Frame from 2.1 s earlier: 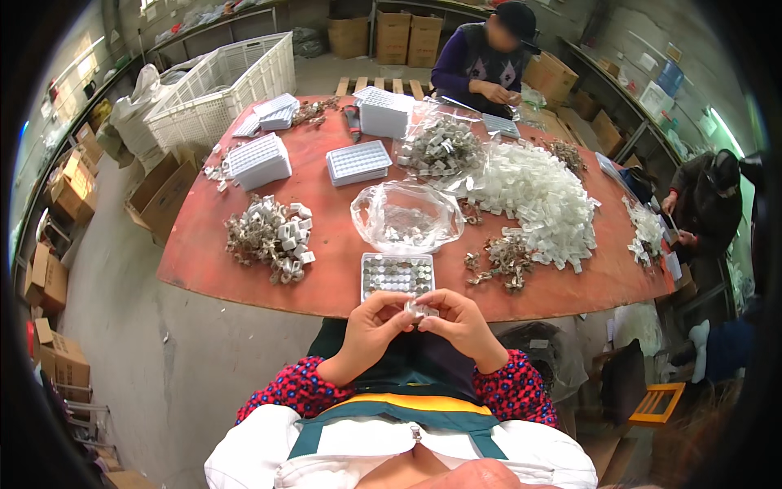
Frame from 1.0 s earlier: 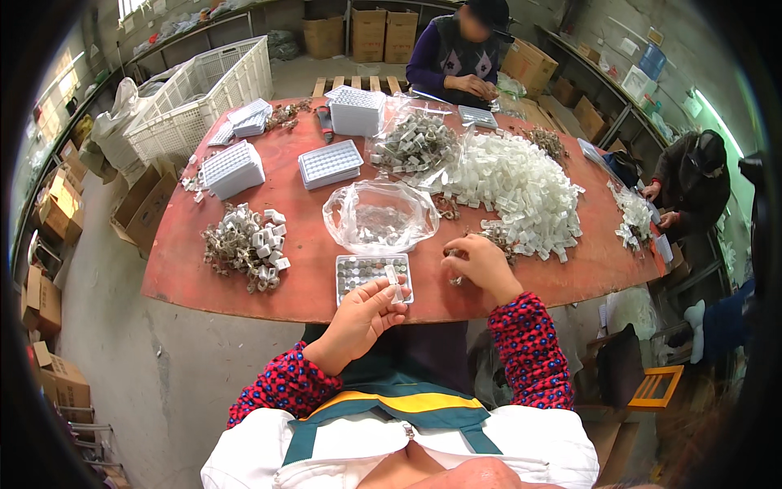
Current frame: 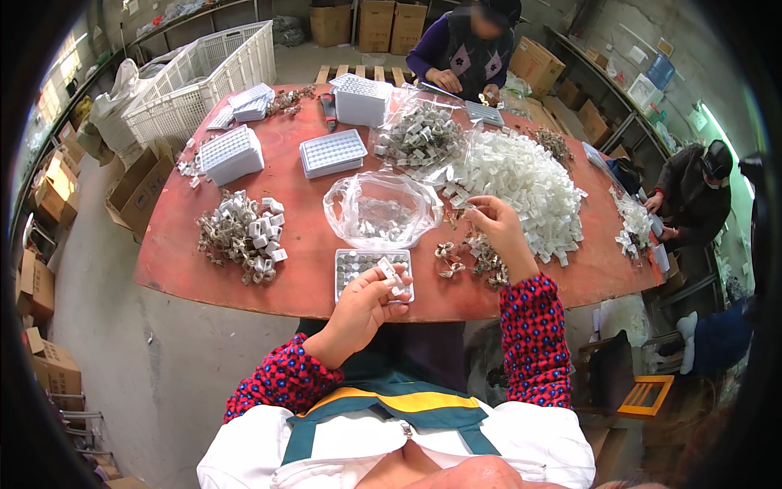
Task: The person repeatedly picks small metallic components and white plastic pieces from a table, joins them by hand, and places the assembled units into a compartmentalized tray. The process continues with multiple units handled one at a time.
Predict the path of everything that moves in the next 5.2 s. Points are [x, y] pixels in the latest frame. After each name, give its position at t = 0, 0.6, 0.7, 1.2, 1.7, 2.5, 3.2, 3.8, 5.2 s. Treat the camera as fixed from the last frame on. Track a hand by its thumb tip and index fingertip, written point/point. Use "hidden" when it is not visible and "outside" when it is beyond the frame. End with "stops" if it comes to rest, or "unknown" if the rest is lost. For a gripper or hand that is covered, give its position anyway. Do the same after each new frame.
white hinged plastic battery case: [391, 275] [391, 254] [391, 255] [405, 248] [428, 257] [430, 271] [408, 253] [415, 271] [393, 276]
coiled wire LED string: [459, 215] [454, 240] [450, 242] [448, 256] [449, 276] [456, 258] [448, 261] [439, 289] [404, 307]
left hand: [389, 279]/[401, 267] [405, 255]/[410, 253] [408, 255]/[412, 255] [426, 252]/[424, 242] [447, 267]/[449, 272] [433, 273]/[452, 267] [432, 258]/[437, 262] [412, 271]/[429, 257] [405, 299]/[405, 278]
right hand: [468, 209]/[466, 207] [458, 228]/[461, 228] [467, 224]/[463, 228] [475, 242]/[466, 240] [467, 258]/[462, 249] [484, 234]/[477, 233] [459, 262]/[467, 235] [451, 275]/[452, 267] [415, 313]/[412, 291]

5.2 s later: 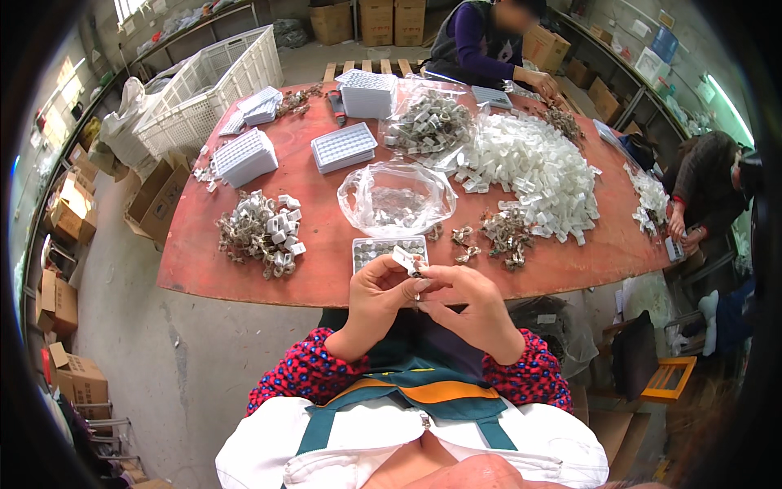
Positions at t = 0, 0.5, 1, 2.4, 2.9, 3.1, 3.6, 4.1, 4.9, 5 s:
white hinged plastic battery case: [407, 260] [403, 265] [386, 266] [357, 257] [380, 258] [385, 261] [365, 255] [373, 257] [377, 263] [368, 260]
coiled wire LED string: [419, 291] [415, 311] [410, 303] [378, 298] [388, 303] [389, 306] [370, 302] [374, 304] [374, 310] [366, 306]
left hand: [420, 283]/[420, 262] [407, 282]/[413, 260] [394, 281]/[397, 263] [357, 268]/[366, 256] [381, 279]/[382, 261] [383, 282]/[383, 261] [364, 274]/[366, 257] [372, 279]/[371, 258] [373, 282]/[373, 264] [366, 278]/[367, 262]
right hand: [431, 296]/[426, 274] [442, 270]/[440, 258] [408, 295]/[407, 284] [414, 263]/[412, 255] [398, 273]/[395, 264] [393, 275]/[395, 267] [396, 251]/[392, 243] [396, 263]/[398, 254] [385, 281]/[381, 272] [387, 272]/[381, 265]

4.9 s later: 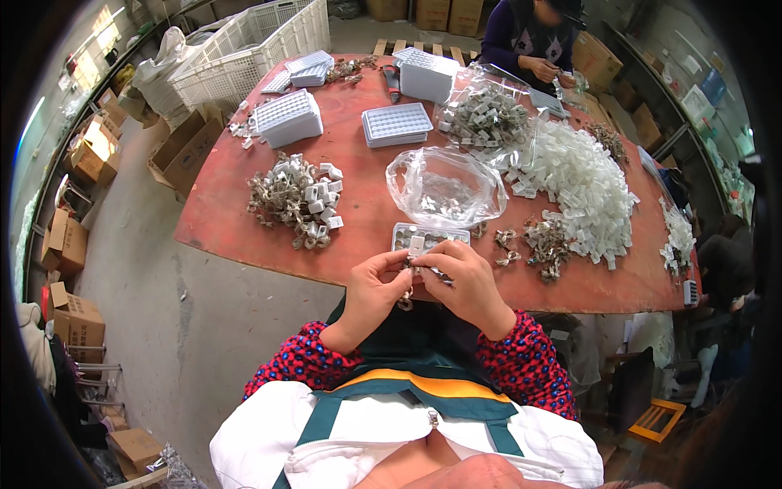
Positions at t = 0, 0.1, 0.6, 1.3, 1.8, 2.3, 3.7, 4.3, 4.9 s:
white hinged plastic battery case: [417, 251] [408, 246] [408, 243] [425, 249] [429, 258] [433, 268] [438, 277] [434, 284] [405, 261]
coiled wire LED string: [406, 300] [398, 294] [397, 293] [409, 298] [420, 300] [434, 300] [435, 308] [435, 315] [412, 294]
small metal rod tool: [444, 279] [444, 264] [452, 250] [454, 271] [463, 261] [458, 279] hidden hidden hidden
left hand: [410, 270]/[412, 251] [403, 265]/[406, 248] [403, 263]/[404, 244] [417, 267]/[420, 251] [427, 274]/[430, 250] [427, 279]/[434, 249] [434, 292]/[437, 261] [428, 294]/[433, 268] [397, 268]/[405, 243]
right hand: [425, 271]/[422, 262] [427, 263]/[422, 254] [434, 252]/[431, 241] [435, 267]/[434, 257] [441, 251]/[439, 238] [444, 277]/[441, 261] [450, 289]/[444, 275] [441, 296]/[439, 283] [443, 202]/[443, 195]

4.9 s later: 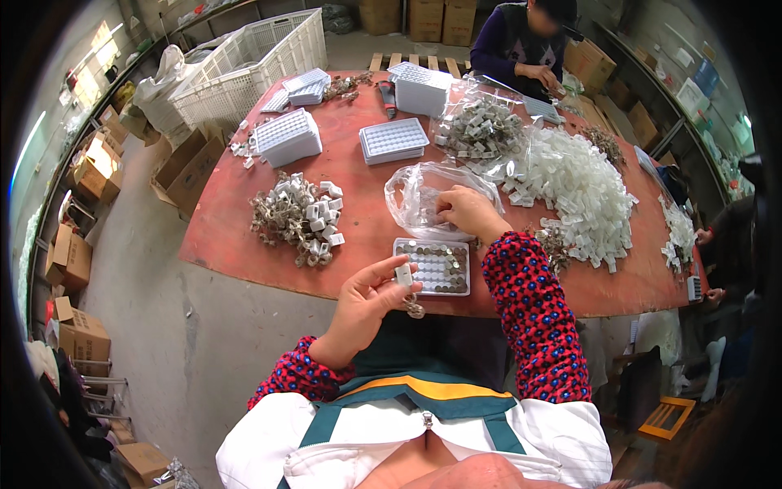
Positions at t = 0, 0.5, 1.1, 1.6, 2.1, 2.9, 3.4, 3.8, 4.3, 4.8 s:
white hinged plastic battery case: [404, 275] [409, 261] [401, 268] [433, 285] hidden hidden [430, 214] [443, 261] [440, 276] [443, 281]
coiled wire LED string: [413, 307] [419, 294] [408, 298] [418, 314] [421, 322] [437, 272] [445, 243] [436, 300] [450, 314] [452, 318]
small clear plastic pull tab: hidden [449, 208] [451, 217] [442, 263] [444, 269] [463, 184] [460, 205] [443, 272] [453, 272] hidden
left hand: [397, 282]/[404, 258] [391, 253]/[413, 249] [400, 241]/[419, 249] [431, 256]/[437, 273] [433, 260]/[441, 278] [433, 170]/[435, 182] [432, 205]/[442, 193] [426, 255]/[441, 243] [426, 271]/[443, 258] [432, 278]/[447, 265]
right hand: [442, 216]/[441, 209] [454, 200]/[451, 202] [457, 211]/[450, 216] [451, 262]/[443, 259] [452, 269]/[447, 262] [470, 179]/[465, 183] [464, 209]/[463, 207] [450, 280]/[449, 275] [460, 275]/[462, 268] [457, 281]/[460, 272]

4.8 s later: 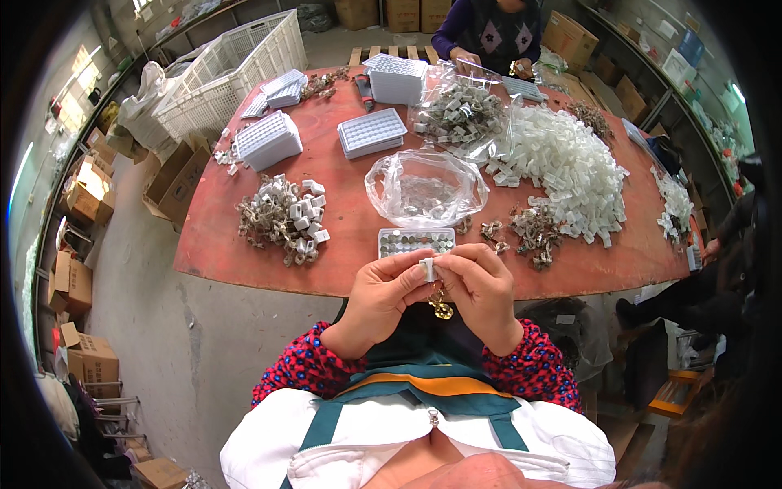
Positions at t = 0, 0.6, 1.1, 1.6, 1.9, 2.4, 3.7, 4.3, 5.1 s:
white hinged plastic battery case: [428, 269] [432, 272] [319, 189] [347, 193] stops
coiled wire LED string: [441, 306] [443, 307] [397, 259] [353, 213] stops
coiled wire LED string: hidden [492, 230] [492, 230] [492, 230] [492, 230] [486, 231] [485, 277] [478, 281] [470, 281]
left hand: [416, 266]/[431, 252] [421, 268]/[434, 255] [323, 191]/[316, 171] [433, 250]/[437, 234] [440, 273]/[443, 254] [430, 275]/[433, 259] [446, 289]/[447, 261] [442, 292]/[444, 268] [440, 289]/[441, 271]
right hand: [442, 268]/[443, 258] [445, 270]/[445, 261] [501, 190]/[508, 180] [503, 180]/[503, 180] [503, 177]/[504, 177] [474, 231]/[483, 217] [467, 283]/[469, 268] [459, 290]/[458, 274] [458, 284]/[452, 279]

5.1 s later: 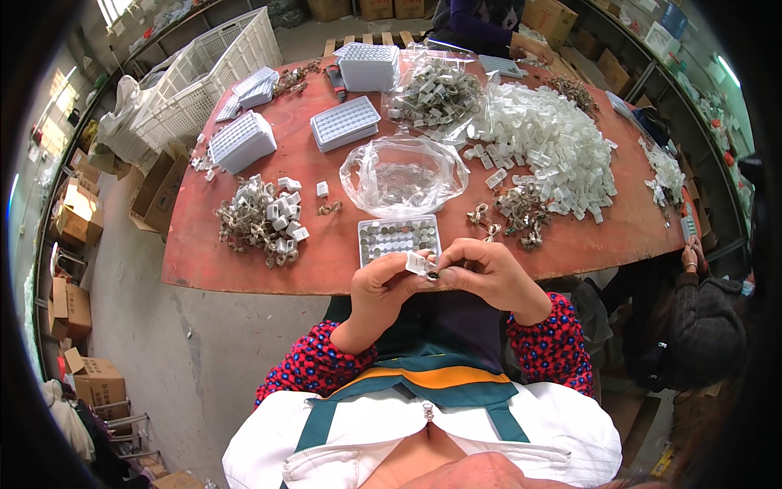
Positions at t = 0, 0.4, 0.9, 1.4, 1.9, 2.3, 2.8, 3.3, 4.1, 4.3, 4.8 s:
white hinged plastic battery case: [420, 264] [420, 263] [418, 266] [417, 269] [420, 269] [407, 251] [401, 252] [394, 251] [389, 252] [390, 253] [378, 248]
coiled wire LED string: [455, 269] [454, 287] [454, 288] [455, 290] [447, 280] [437, 287] [420, 277] [415, 293] [407, 288] [403, 290] [394, 292]
left hand: [425, 280]/[424, 260] [424, 281]/[423, 256] [423, 284]/[423, 259] [422, 286]/[423, 262] [423, 286]/[424, 265] [411, 267]/[420, 250] [405, 271]/[409, 248] [392, 262]/[406, 250] [389, 261]/[397, 251] [389, 260]/[399, 254] [374, 255]/[388, 250]
right hand: [442, 273]/[436, 269] [438, 278]/[432, 274] [439, 280]/[434, 276] [439, 281]/[434, 279] [439, 283]/[432, 277] [428, 284]/[423, 265] [424, 278]/[425, 270] [411, 277]/[409, 275] stops

